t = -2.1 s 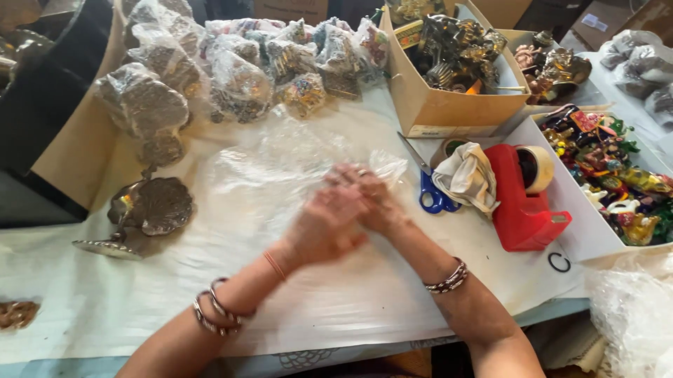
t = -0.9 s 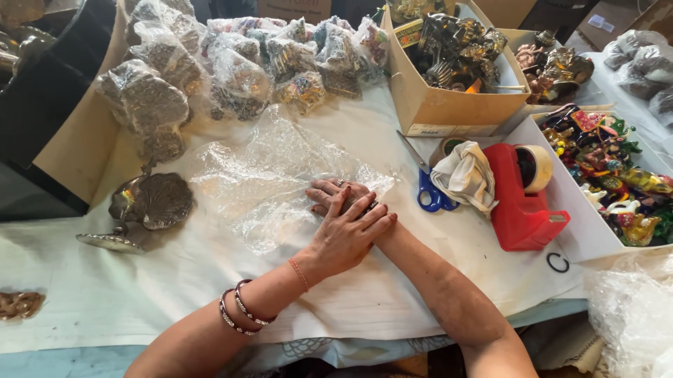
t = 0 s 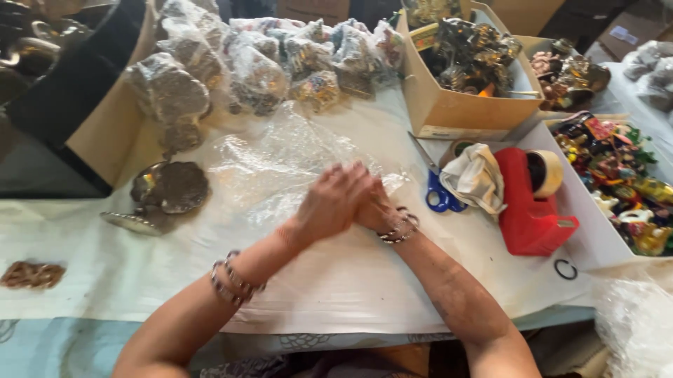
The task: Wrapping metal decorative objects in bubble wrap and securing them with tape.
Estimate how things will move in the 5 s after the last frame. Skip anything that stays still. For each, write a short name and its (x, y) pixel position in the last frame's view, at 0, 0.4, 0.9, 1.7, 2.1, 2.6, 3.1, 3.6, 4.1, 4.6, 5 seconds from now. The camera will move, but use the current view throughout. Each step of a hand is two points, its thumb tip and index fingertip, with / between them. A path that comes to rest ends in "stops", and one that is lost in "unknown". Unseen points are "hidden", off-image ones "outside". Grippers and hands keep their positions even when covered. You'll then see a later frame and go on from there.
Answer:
clear bubble wrap sheet: (297, 168) (298, 165) (297, 165) (320, 168) (334, 189) (326, 185) (329, 186) (328, 185) (329, 184) (329, 191) (323, 192)
left hand: (355, 201)/(370, 177) (351, 183)/(352, 145) (353, 180)/(349, 154) (297, 209)/(300, 174) (325, 166)/(325, 150) (294, 147)/(283, 123) (281, 132)/(277, 130) (294, 128)/(279, 90) (310, 165)/(297, 133) (346, 182)/(338, 148) (321, 207)/(314, 171)
right hand: (330, 195)/(328, 179) (291, 258)/(287, 216) (320, 221)/(319, 172) (386, 166)/(376, 155) (316, 222)/(312, 196) (343, 239)/(325, 184) (333, 203)/(331, 163) (335, 201)/(335, 165) (334, 201)/(336, 166) (336, 204)/(336, 165) (338, 195)/(339, 165)

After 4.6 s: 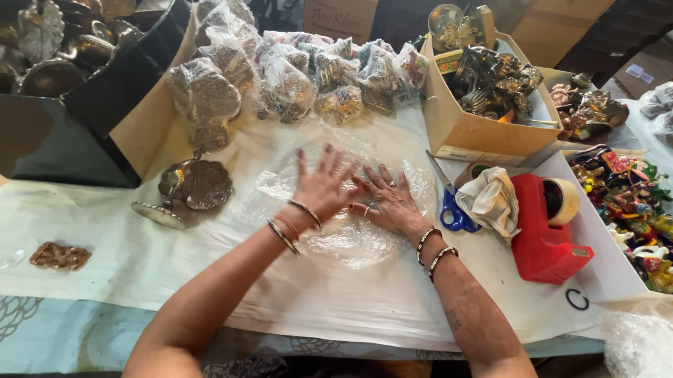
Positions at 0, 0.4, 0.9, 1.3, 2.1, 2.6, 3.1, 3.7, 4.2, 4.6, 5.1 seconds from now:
left hand: (362, 193)/(356, 159) (336, 215)/(332, 179) (322, 208)/(310, 170) (328, 203)/(317, 157) (336, 214)/(330, 176) (342, 197)/(335, 162) (342, 199)/(336, 164) (345, 197)/(338, 169) (339, 196)/(333, 161) (326, 182)/(311, 165) (326, 181)/(309, 169)
right hand: (351, 213)/(353, 176) (354, 204)/(356, 175) (358, 196)/(368, 158) (343, 216)/(346, 179) (346, 208)/(351, 174) (347, 210)/(351, 176) (346, 206)/(351, 176) (339, 209)/(349, 178) (343, 203)/(349, 175) (345, 191)/(363, 167) (348, 194)/(364, 168)

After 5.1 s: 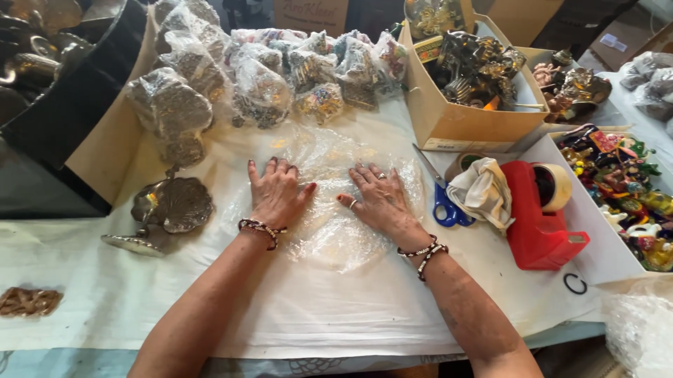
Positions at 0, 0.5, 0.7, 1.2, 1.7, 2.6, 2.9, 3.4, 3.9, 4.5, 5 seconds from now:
clear bubble wrap sheet: (326, 197) (327, 200) (331, 198) (322, 195) (318, 195) (328, 207) (328, 207) (328, 207) (340, 212) (330, 193) (318, 191)
metal peacock ornament with round base: (163, 214) (163, 214) (163, 214) (171, 208) (236, 180) (369, 164) (371, 171) (341, 179) (346, 180) (368, 157) (361, 160)
left hand: (314, 186)/(294, 174) (317, 188)/(294, 177) (314, 189)/(294, 169) (190, 196)/(154, 178) (222, 174)/(214, 165) (352, 156)/(354, 152) (357, 170)/(363, 152) (304, 177)/(308, 170) (338, 215)/(342, 176) (346, 235)/(335, 190) (361, 239)/(346, 201)
right hand: (338, 198)/(352, 168) (339, 200)/(353, 168) (341, 198)/(353, 168) (342, 196)/(352, 167) (342, 197)/(352, 167) (356, 180)/(362, 163) (374, 181)/(390, 146) (370, 181)/(357, 156) (371, 185)/(357, 159) (394, 172)/(392, 147) (389, 178)/(387, 152)

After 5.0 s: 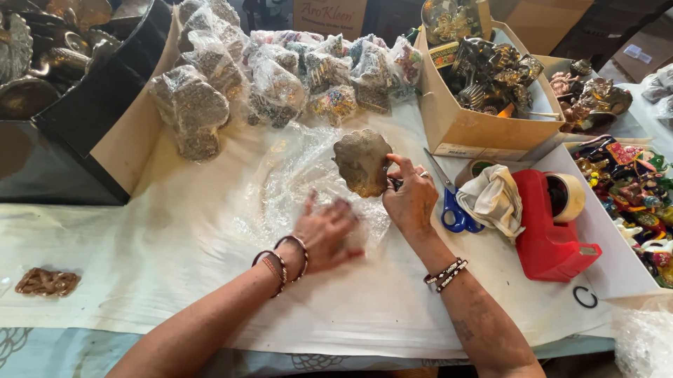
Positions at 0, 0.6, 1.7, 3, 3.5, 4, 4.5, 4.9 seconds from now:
clear bubble wrap sheet: (321, 191) (324, 196) (336, 184) (335, 188) (345, 181) (351, 185) (335, 186) (330, 184)
metal peacock ornament with round base: (365, 164) (344, 180) (351, 179) (335, 196) (331, 192) (339, 191) (344, 195) (345, 189)
left hand: (361, 241)/(349, 203) (355, 282)/(378, 252) (358, 180)/(351, 175) (310, 158)/(308, 131) (347, 158)/(343, 113) (338, 153)/(331, 145) (341, 184)/(346, 179) (350, 212)/(345, 182)
right hand: (392, 182)/(390, 157) (374, 193)/(367, 170) (378, 190)/(365, 170) (340, 224)/(341, 172) (338, 224)/(348, 162) (344, 210)/(359, 159) (343, 209)/(373, 163) (345, 207)/(373, 154)

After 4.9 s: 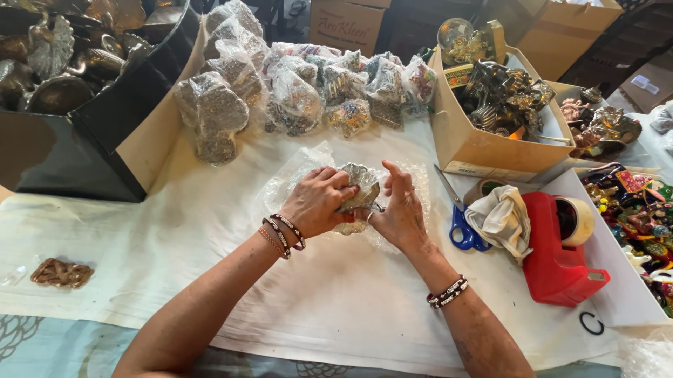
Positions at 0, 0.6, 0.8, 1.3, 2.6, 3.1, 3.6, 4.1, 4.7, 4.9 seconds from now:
clear bubble wrap sheet: (342, 191) (339, 193) (332, 191) (332, 183) (357, 178) (356, 176) (363, 182) (365, 188) (368, 191) (372, 194)
metal peacock ornament with round base: (355, 197) (356, 194) (352, 191) (356, 189) (367, 190) (359, 188) (360, 189) (368, 196) (368, 200) (369, 202)
left hand: (360, 220)/(356, 191) (349, 209)/(350, 199) (348, 231)/(338, 227) (307, 218)/(281, 183) (369, 186)/(375, 181) (315, 137)/(311, 146) (354, 148)/(358, 145) (372, 217)/(368, 171) (375, 224)/(369, 184) (370, 218)/(368, 184)
right hand: (354, 215)/(384, 164) (356, 210)/(357, 173) (357, 205)/(361, 173) (360, 202)/(365, 171) (375, 199)/(369, 157) (365, 193)/(368, 165) (365, 191)/(374, 176) (367, 189)/(389, 159) (373, 194)/(370, 166) (373, 196)/(373, 168)

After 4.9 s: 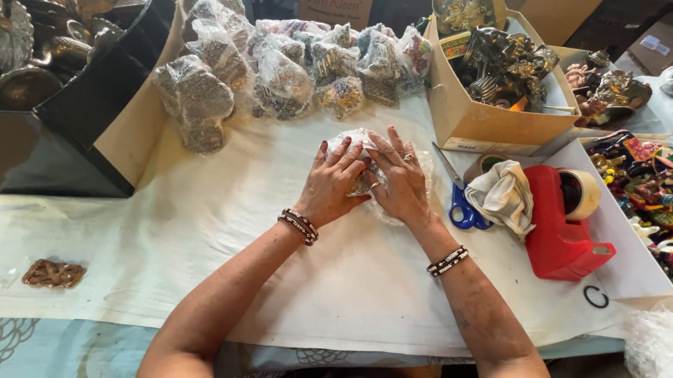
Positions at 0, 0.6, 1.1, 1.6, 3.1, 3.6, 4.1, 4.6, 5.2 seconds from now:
clear bubble wrap sheet: (368, 173) (374, 175) (379, 175) (378, 174) (369, 176) (359, 162) (360, 164) (364, 171) (360, 175)
left hand: (367, 199)/(364, 163) (361, 197)/(371, 164) (358, 196)/(369, 165) (358, 198)/(370, 165) (360, 194)/(370, 165) (342, 176)/(347, 151) (345, 179)/(353, 154) (352, 189)/(366, 169) (356, 191)/(364, 172)
right hand: (370, 175)/(368, 147) (392, 164)/(384, 153) (422, 162)/(432, 155) (412, 150)/(412, 154) (387, 174)/(382, 167) (381, 208)/(370, 178) (371, 182)/(379, 180) (383, 166)/(396, 154) (368, 181)/(371, 158)

